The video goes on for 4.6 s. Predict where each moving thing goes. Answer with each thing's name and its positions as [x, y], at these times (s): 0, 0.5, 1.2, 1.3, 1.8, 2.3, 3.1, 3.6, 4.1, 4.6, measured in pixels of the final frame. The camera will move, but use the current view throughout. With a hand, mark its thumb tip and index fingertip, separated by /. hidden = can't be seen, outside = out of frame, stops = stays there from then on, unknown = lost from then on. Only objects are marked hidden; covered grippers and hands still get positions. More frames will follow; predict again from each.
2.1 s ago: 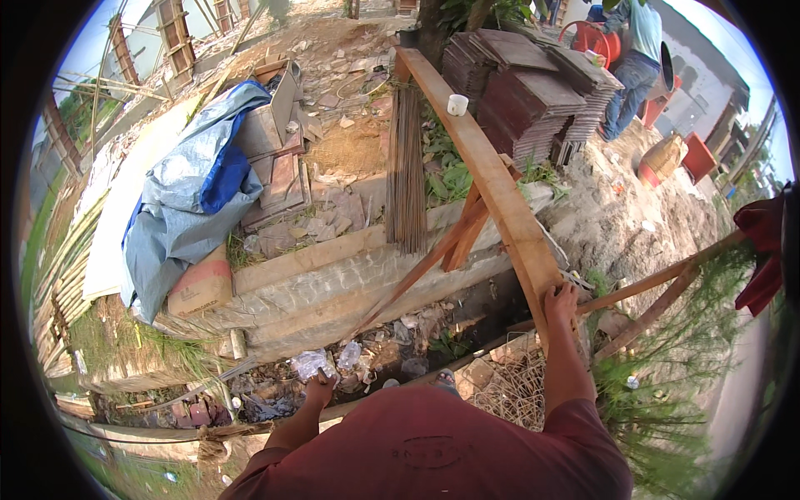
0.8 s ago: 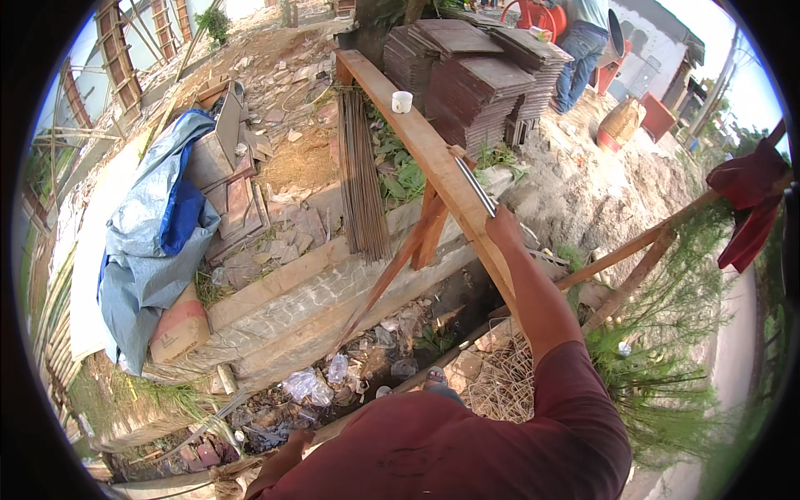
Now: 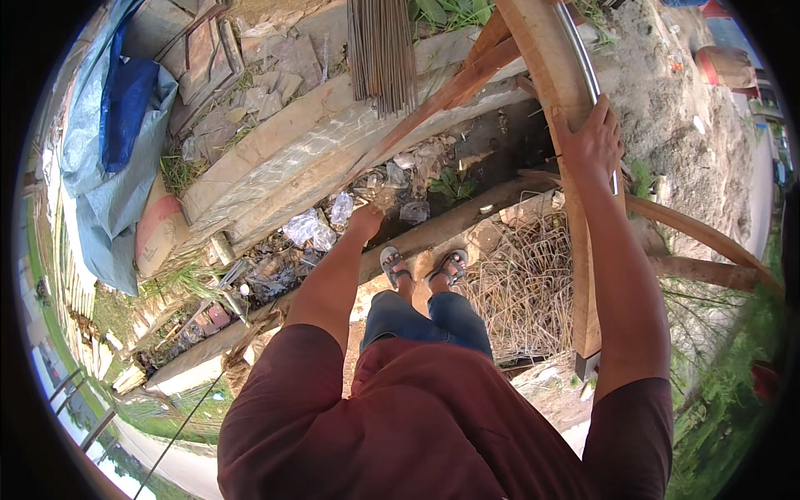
left hand: [381, 216]/[375, 213] [404, 120]/[396, 125] [393, 191]/[386, 192] [392, 221]/[386, 221] [249, 259]/[250, 256] [318, 266]/[310, 265] [362, 146]/[368, 150] [379, 130]/[377, 134] [381, 125]/[381, 132] [375, 123]/[378, 127]
right hand: [561, 113]/[606, 94] [561, 116]/[607, 95] [564, 115]/[609, 96] [565, 113]/[611, 96] [558, 110]/[603, 91] [551, 111]/[597, 93] [551, 136]/[602, 111] [561, 139]/[612, 114] [579, 141]/[621, 119] [572, 131]/[618, 110]

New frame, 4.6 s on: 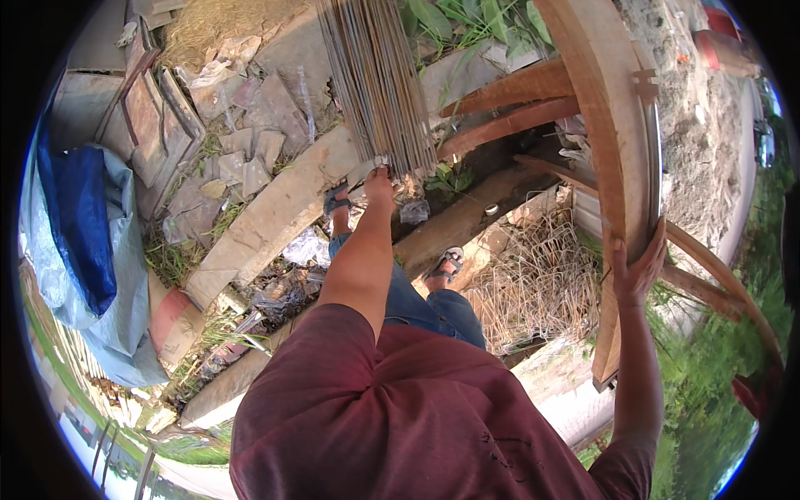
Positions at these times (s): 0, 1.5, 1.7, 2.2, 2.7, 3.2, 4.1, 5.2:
silver metal rebar bending tool: [658, 169] [658, 169] [658, 169] [648, 174] [527, 201] [429, 66] [446, 102] hidden
left hand: [380, 165]/[384, 167] [416, 229]/[406, 221] [371, 172]/[360, 161] [319, 219]/[307, 206] [272, 286]/[261, 282] [284, 305]/[276, 301] [284, 305]/[278, 300] [285, 268]/[281, 262]
right hand: [620, 238]/[665, 218] [619, 239]/[665, 219] [620, 239]/[664, 219] [642, 233]/[652, 229] [530, 279]/[536, 248] [436, 122]/[450, 114] [457, 119]/[480, 135] [493, 302]/[504, 302]

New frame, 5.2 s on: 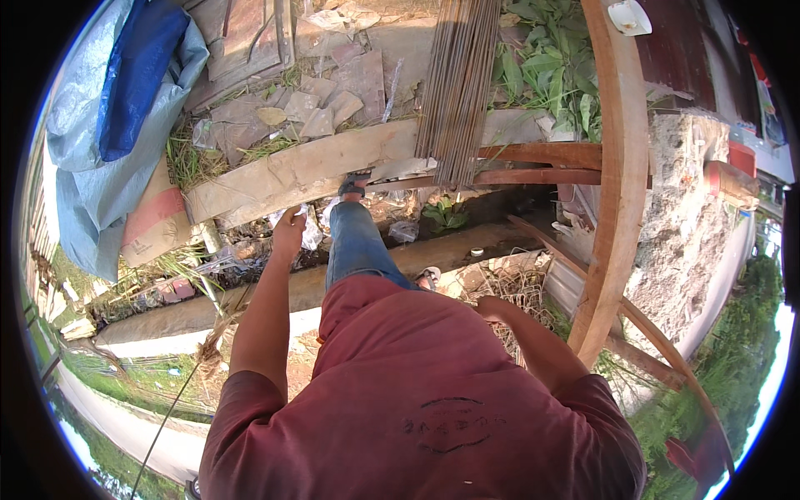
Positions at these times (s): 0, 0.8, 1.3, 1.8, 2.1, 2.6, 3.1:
silver metal rebar bending tool: hidden [454, 317] [461, 318] [458, 302] [457, 308] [457, 318] [460, 300]
thin rusty rebar rod: hidden hidden hidden [409, 60] [410, 52] [427, 8] [458, 1]
left hand: [305, 217]/[300, 211] [406, 154]/[411, 146] [394, 153]/[401, 150] [394, 147]/[394, 145] [394, 139]/[389, 131] [394, 103]/[392, 107] [438, 96]/[444, 103]
right hand: [474, 314]/[483, 318] [451, 337]/[454, 351] [458, 339]/[462, 347] [455, 319]/[458, 330] [454, 325]/[460, 335] [452, 336]/[457, 348] [451, 312]/[456, 323]

